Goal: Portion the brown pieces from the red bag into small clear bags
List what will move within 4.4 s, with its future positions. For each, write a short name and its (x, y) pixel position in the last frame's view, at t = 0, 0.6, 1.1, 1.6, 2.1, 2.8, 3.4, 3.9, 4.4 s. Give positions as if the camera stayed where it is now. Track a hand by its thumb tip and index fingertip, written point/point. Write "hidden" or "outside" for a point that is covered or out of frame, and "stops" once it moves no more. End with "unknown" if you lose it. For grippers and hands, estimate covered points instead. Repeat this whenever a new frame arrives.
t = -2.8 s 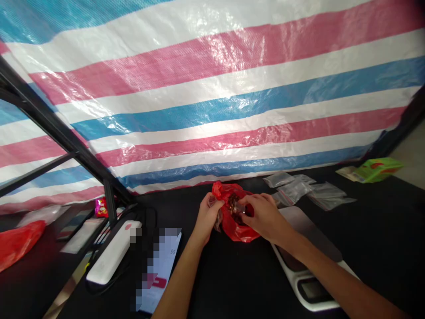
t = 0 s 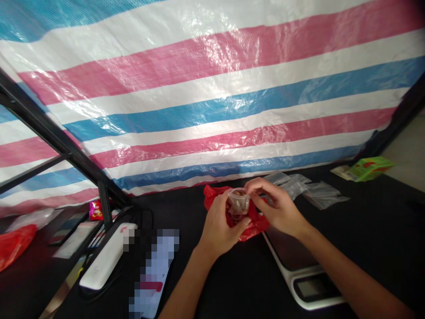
small clear zip bag: (238, 205) (293, 228) (294, 227) (294, 227) (258, 221) (220, 201) (218, 204) (220, 197) (249, 211)
left hand: (248, 218)/(237, 192) (242, 222)/(243, 218) (233, 209)/(233, 199) (228, 207)/(233, 205) (268, 235)/(254, 202) (219, 204)/(216, 198) (218, 206)/(218, 204) (222, 200)/(223, 194) (256, 227)/(238, 192)
right hand: (251, 193)/(248, 195) (282, 209)/(272, 210) (276, 207)/(271, 208) (273, 212)/(267, 213) (265, 204)/(262, 210) (257, 189)/(248, 190) (257, 192)/(249, 197) (253, 197)/(243, 194) (261, 199)/(262, 205)

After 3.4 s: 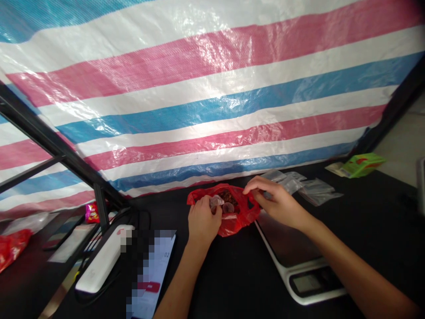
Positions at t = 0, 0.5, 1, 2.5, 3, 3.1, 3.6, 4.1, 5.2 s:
small clear zip bag: (215, 204) (217, 197) (245, 210) (286, 223) (281, 220) (266, 213) (230, 203) (213, 201) (256, 214)
left hand: (215, 206)/(216, 204) (219, 200)/(220, 194) (252, 226)/(234, 192) (230, 211)/(238, 206) (243, 217)/(245, 209) (252, 222)/(245, 204) (236, 207)/(234, 201) (210, 206)/(209, 198) (246, 220)/(227, 191)
right hand: (253, 191)/(245, 196) (249, 196)/(239, 193) (257, 198)/(257, 204) (277, 201)/(268, 203) (275, 205)/(275, 209) (272, 202)/(271, 206) (252, 201)/(243, 190) (253, 191)/(246, 185) (259, 199)/(261, 205)

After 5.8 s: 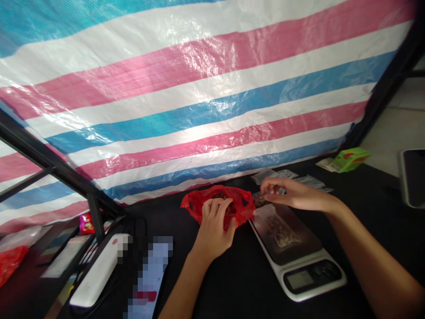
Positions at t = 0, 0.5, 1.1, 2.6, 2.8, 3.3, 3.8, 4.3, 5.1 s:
small clear zip bag: (279, 229) (279, 229) (279, 229) (216, 204) (218, 206) (223, 210) (219, 208) (225, 212) (278, 230)
small clear scoop cup: (224, 209) (224, 209) (224, 209) (227, 211) (229, 212) (231, 202) (232, 193) (231, 199) (228, 210)
left hand: (232, 218)/(233, 202) (221, 210)/(226, 200) (221, 210)/(228, 205) (218, 206)/(220, 207) (220, 208)/(223, 208) (230, 214)/(227, 200) (224, 209)/(220, 195) (232, 219)/(223, 193) (230, 219)/(231, 200)
right hand: (263, 198)/(264, 199) (268, 205)/(267, 205) (263, 209)/(259, 208) (236, 214)/(222, 205) (237, 215)/(228, 210) (234, 206)/(224, 198) (236, 198)/(226, 188) (235, 211)/(235, 213) (270, 188)/(263, 188)

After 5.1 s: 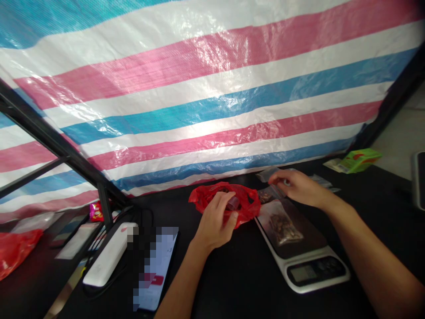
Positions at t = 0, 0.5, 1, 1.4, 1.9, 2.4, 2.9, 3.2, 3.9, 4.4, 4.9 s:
small clear zip bag: (282, 225) (282, 225) (282, 225) (251, 198) (220, 195) (217, 195) (217, 200) (217, 201) (217, 200) (221, 194) (248, 203)
left hand: (236, 212)/(237, 195) (232, 207)/(236, 198) (231, 206)/(238, 200) (249, 216)/(242, 196) (218, 202)/(220, 188) (214, 202)/(214, 185) (213, 205)/(217, 187) (213, 205)/(218, 189) (215, 200)/(217, 188) (220, 197)/(220, 186) (226, 204)/(225, 187)
right hand: (275, 185)/(269, 185) (279, 186)/(276, 191) (268, 200)/(272, 204) (259, 186)/(263, 193) (247, 193)/(245, 196) (249, 192)/(247, 194) (250, 190)/(248, 193) (250, 191)/(248, 193) (250, 191)/(247, 193) (247, 195)/(240, 193) (255, 191)/(256, 194)

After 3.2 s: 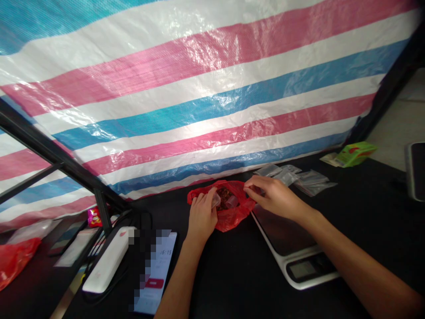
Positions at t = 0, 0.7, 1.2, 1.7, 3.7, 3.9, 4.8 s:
small clear zip bag: (216, 200) (216, 199) (219, 194) (246, 201) (288, 220) (256, 214) (216, 197)
left hand: (212, 205)/(217, 189) (214, 199)/(216, 187) (218, 196)/(218, 185) (224, 203)/(223, 186) (222, 201)/(229, 194) (240, 208)/(236, 196) (215, 200)/(214, 195)

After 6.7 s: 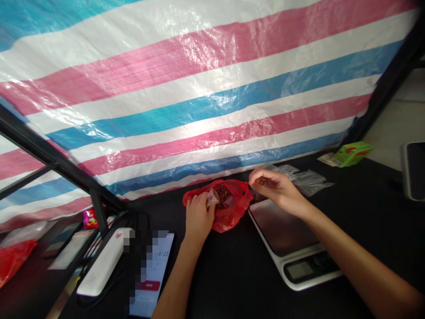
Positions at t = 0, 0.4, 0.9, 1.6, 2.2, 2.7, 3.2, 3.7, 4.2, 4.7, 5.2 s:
small clear zip bag: (212, 198) (224, 206) (267, 204) (282, 216) (282, 216) (282, 216) (282, 216) (282, 216) (282, 216) (281, 215) (248, 217)
left hand: (211, 201)/(211, 198) (231, 208)/(227, 203) (236, 215)/(229, 192) (222, 203)/(226, 194) (216, 202)/(222, 196) (216, 202)/(222, 196) (215, 203)/(222, 197) (216, 202)/(223, 198) (215, 202)/(222, 198) (216, 202)/(223, 198) (249, 220)/(248, 211)
right hand: (250, 184)/(251, 187) (241, 204)/(232, 201) (260, 187)/(264, 191) (269, 181)/(263, 187) (272, 176)/(264, 182) (270, 182)/(263, 187) (269, 186)/(265, 194) (268, 187)/(264, 196) (269, 187)/(264, 197) (268, 192)/(264, 199) (251, 205)/(248, 209)

